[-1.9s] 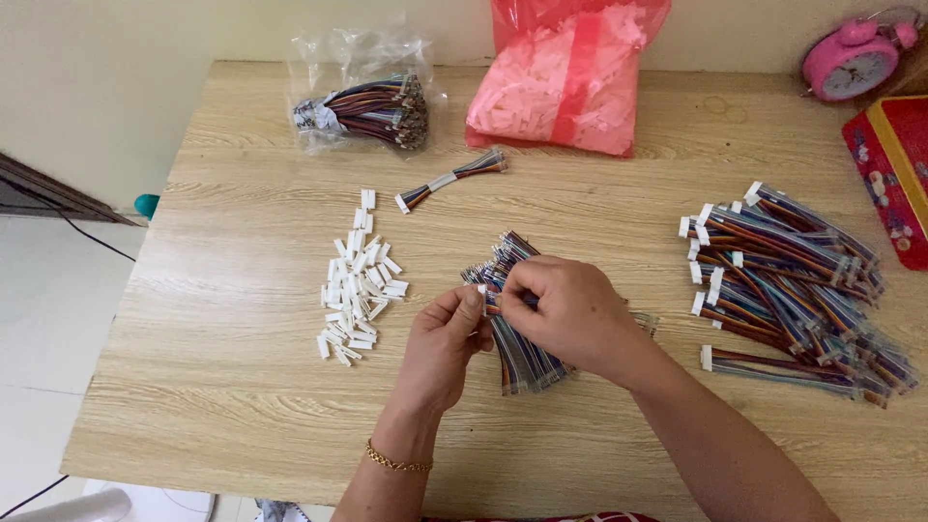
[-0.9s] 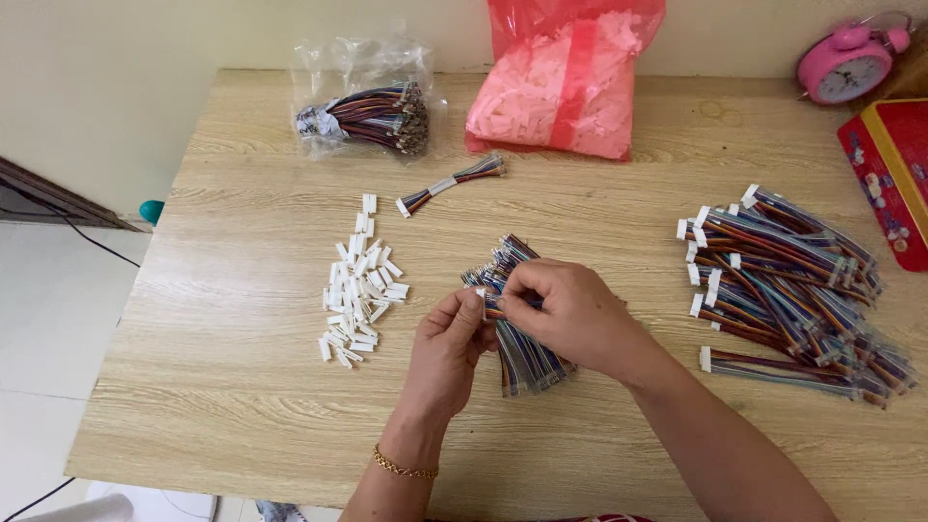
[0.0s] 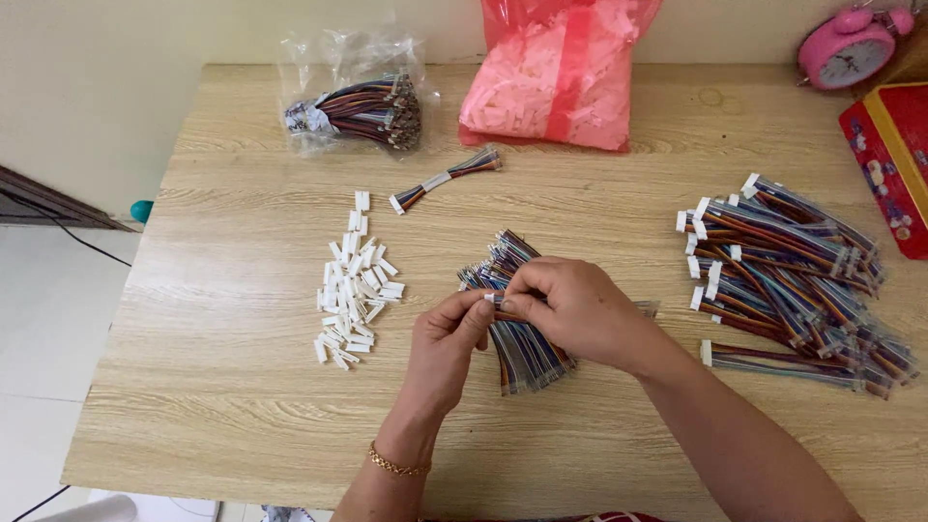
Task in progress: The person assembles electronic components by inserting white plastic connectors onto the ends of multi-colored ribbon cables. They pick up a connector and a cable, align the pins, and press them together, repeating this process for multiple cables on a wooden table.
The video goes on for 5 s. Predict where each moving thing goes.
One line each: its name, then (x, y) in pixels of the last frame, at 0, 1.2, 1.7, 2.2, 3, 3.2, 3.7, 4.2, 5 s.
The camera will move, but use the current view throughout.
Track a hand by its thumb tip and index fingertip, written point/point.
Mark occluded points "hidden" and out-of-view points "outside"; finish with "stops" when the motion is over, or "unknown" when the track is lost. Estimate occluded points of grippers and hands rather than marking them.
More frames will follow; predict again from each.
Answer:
multi-colored ribbon cable: (568, 306) (790, 233) hidden hidden hidden hidden hidden hidden hidden
white plastic connector: (490, 297) (721, 221) hidden hidden hidden hidden hidden hidden hidden
multi-colored ribbon cable: hidden (563, 291) (554, 285) (511, 251) (480, 258) (469, 262) (469, 262) (470, 267) (509, 294)
left hand: (488, 305)/(500, 297) (465, 303)/(466, 287) (482, 315)/(485, 302) (530, 329)/(534, 296) (505, 297)/(511, 299) (503, 295)/(513, 294) (511, 301)/(521, 300) (498, 290)/(507, 287) (440, 273)/(450, 275)
right hand: (505, 306)/(517, 301) (728, 239)/(737, 227) (602, 331)/(602, 298) (582, 282)/(562, 272) (532, 311)/(521, 309) (529, 315)/(520, 315) (536, 313)/(526, 314) (535, 315)/(529, 318) (578, 322)/(572, 328)

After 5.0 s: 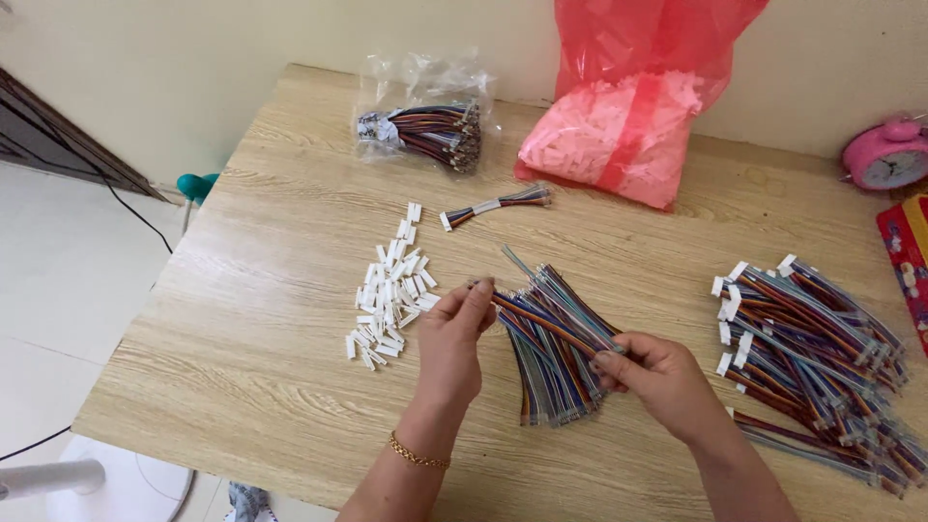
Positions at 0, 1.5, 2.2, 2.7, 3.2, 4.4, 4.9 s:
multi-colored ribbon cable: (548, 319) (592, 332) (594, 332) (594, 333) (593, 333) (581, 339) (572, 337)
left hand: (484, 287)/(491, 291) (526, 320)/(534, 321) (529, 327)/(537, 319) (523, 327)/(530, 322) (523, 329)/(527, 325) (507, 335)/(513, 336) (341, 334)/(324, 321)
right hand: (605, 359)/(597, 364) (539, 334)/(535, 337) (537, 330)/(529, 329) (535, 337)/(533, 336) (537, 335)/(535, 334) (527, 348)/(519, 345) (534, 347)/(528, 343)

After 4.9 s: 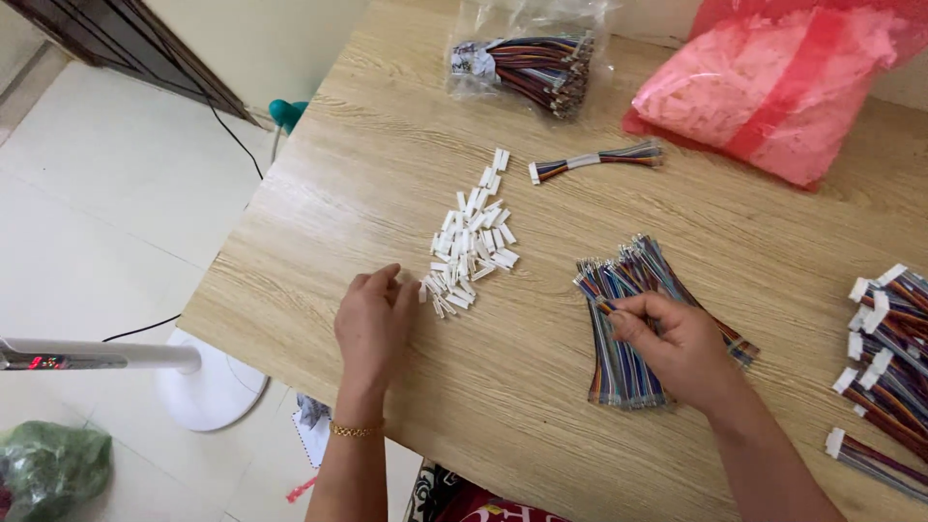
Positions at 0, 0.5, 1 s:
white plastic connector: (422, 291) (491, 309) (578, 331)
left hand: (416, 281)/(401, 265) (416, 290)/(411, 282) (575, 314)/(588, 306)

